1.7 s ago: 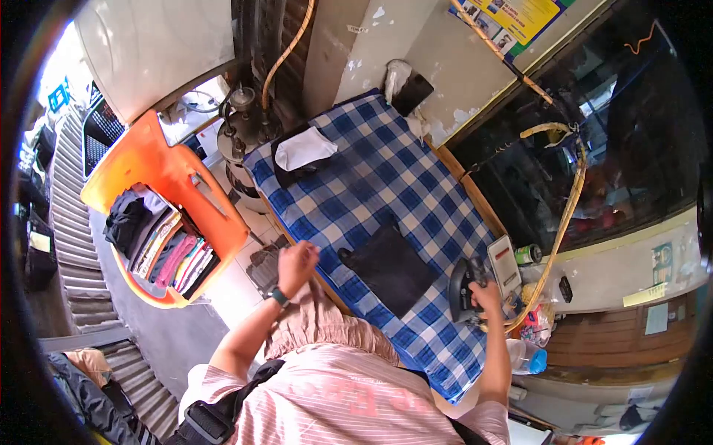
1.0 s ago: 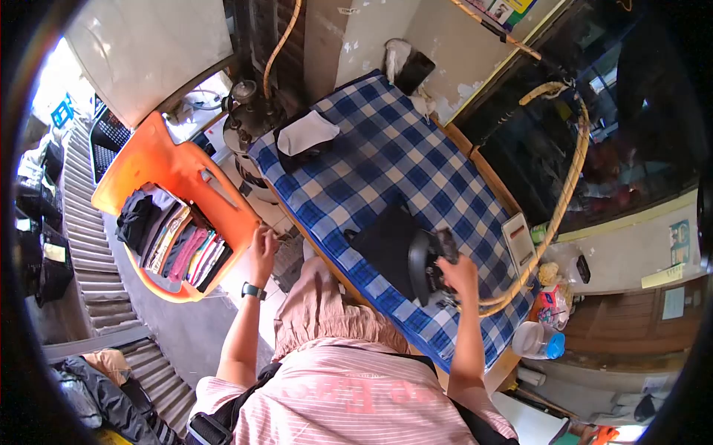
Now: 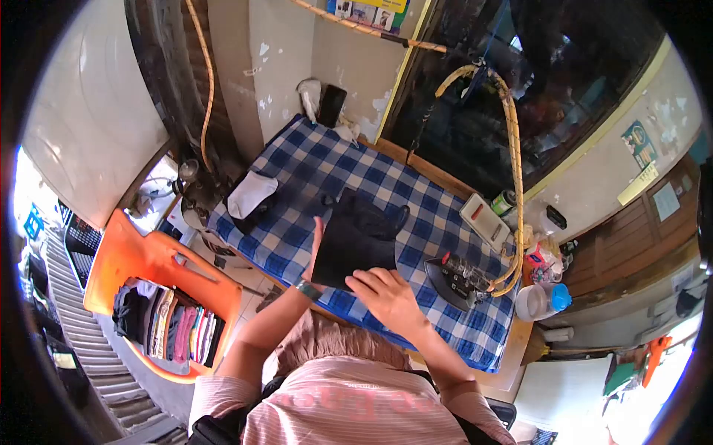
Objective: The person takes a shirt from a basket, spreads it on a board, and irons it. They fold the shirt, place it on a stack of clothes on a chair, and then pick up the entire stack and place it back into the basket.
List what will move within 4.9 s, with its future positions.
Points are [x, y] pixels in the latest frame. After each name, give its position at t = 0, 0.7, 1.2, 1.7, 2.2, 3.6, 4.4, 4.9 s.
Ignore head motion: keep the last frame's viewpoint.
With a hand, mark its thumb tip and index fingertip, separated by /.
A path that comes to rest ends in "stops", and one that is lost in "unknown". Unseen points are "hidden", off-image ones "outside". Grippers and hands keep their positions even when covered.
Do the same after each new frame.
steam iron: [455, 281] [443, 274] [327, 278] [431, 278] stops
folded black shirt: [356, 245] [298, 267] [298, 267] [309, 280] [208, 325] [136, 316] [142, 320] [142, 320]
bundle of small white and black garments: [252, 197] [252, 197] [252, 197] [252, 197] [252, 197] [252, 197] [249, 193] [135, 247]
left hand: [316, 215]/[357, 220] [314, 303]/[316, 307] [312, 307]/[310, 310] [318, 301]/[313, 295] [250, 305]/[256, 304] [130, 306]/[123, 302] [124, 306]/[115, 300] [139, 318]/[128, 311]
right hand: [364, 294]/[359, 279] [444, 265]/[449, 267] [325, 274]/[334, 264] [418, 269]/[436, 265] [294, 272]/[299, 256] [147, 277]/[147, 268] [243, 182]/[249, 185] [122, 237]/[129, 229]

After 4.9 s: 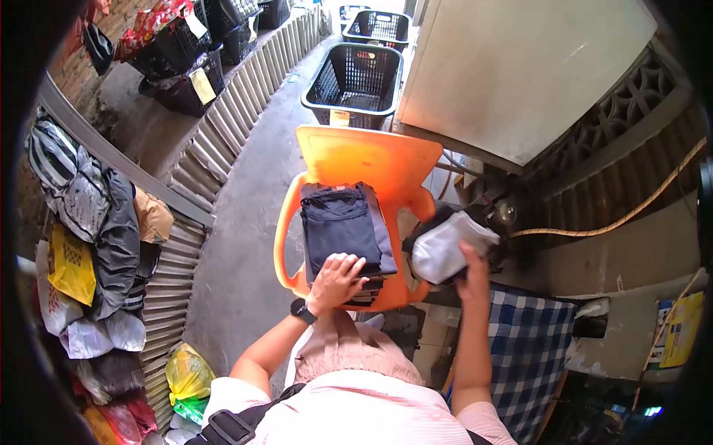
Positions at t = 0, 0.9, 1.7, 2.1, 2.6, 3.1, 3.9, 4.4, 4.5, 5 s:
folded black shirt: [340, 230] [340, 230] [340, 230] [340, 230] [340, 230] [310, 257] [296, 284] [266, 366] [256, 385] outside
bundle of small white and black garments: [449, 247] [321, 216] [339, 216] [339, 216] [339, 216] [316, 232] [287, 264] [248, 340] [236, 357] [211, 437]
stack of folded clothes: [348, 245] [348, 245] [348, 245] [348, 245] [320, 250] [312, 252] [306, 267] [295, 340] [285, 356] [275, 441]
left hand: [364, 278]/[363, 258] [324, 236]/[330, 227] [335, 183]/[334, 185] [339, 183]/[337, 184] [328, 180]/[326, 181] [319, 186]/[316, 187] [309, 213]/[307, 212] [279, 269]/[278, 264] [262, 279]/[262, 272] [215, 333]/[217, 322]
right hand: [464, 242]/[467, 232] [327, 214]/[332, 202] [339, 217]/[348, 204] [330, 224]/[346, 208] [338, 314]/[336, 314] [337, 300]/[333, 306] [329, 314]/[336, 314] [314, 391]/[315, 378] [306, 407]/[307, 394] outside

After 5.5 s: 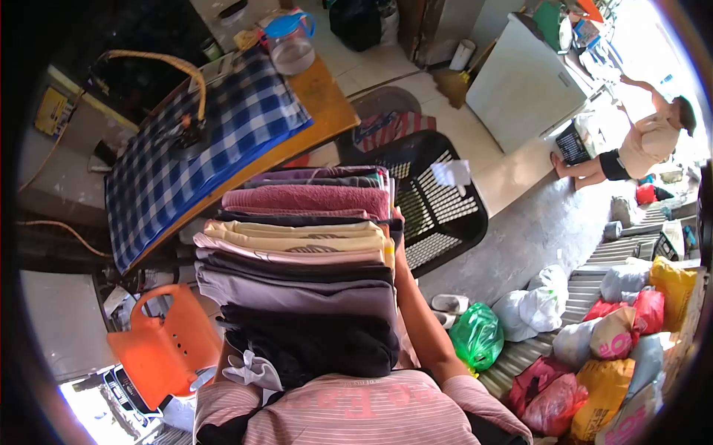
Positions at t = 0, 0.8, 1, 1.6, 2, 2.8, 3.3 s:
folded black shirt: [312, 334] [415, 225] [405, 228] [407, 217] [395, 194] stops
bundle of small white and black garments: [258, 372] [384, 293] [385, 289] [407, 287] [401, 184] [379, 190] [379, 190]
stack of folded clothes: [305, 267] [389, 234] [384, 236] [392, 224] [390, 210] stops
white paper slip: [452, 175] [452, 175] [452, 175] [452, 175] [452, 175] [452, 175] [479, 176]
left hand: [263, 340]/[266, 340] [350, 281]/[353, 286] [348, 278]/[353, 281] [337, 248]/[345, 247] [322, 227]/[330, 223] [406, 204]/[395, 182] [407, 208]/[387, 187]
right hand: [393, 208]/[374, 212] [423, 200]/[423, 206] [417, 204]/[414, 209] [422, 241]/[435, 216] [396, 211]/[392, 184] [417, 187]/[420, 166] [481, 161]/[473, 161]

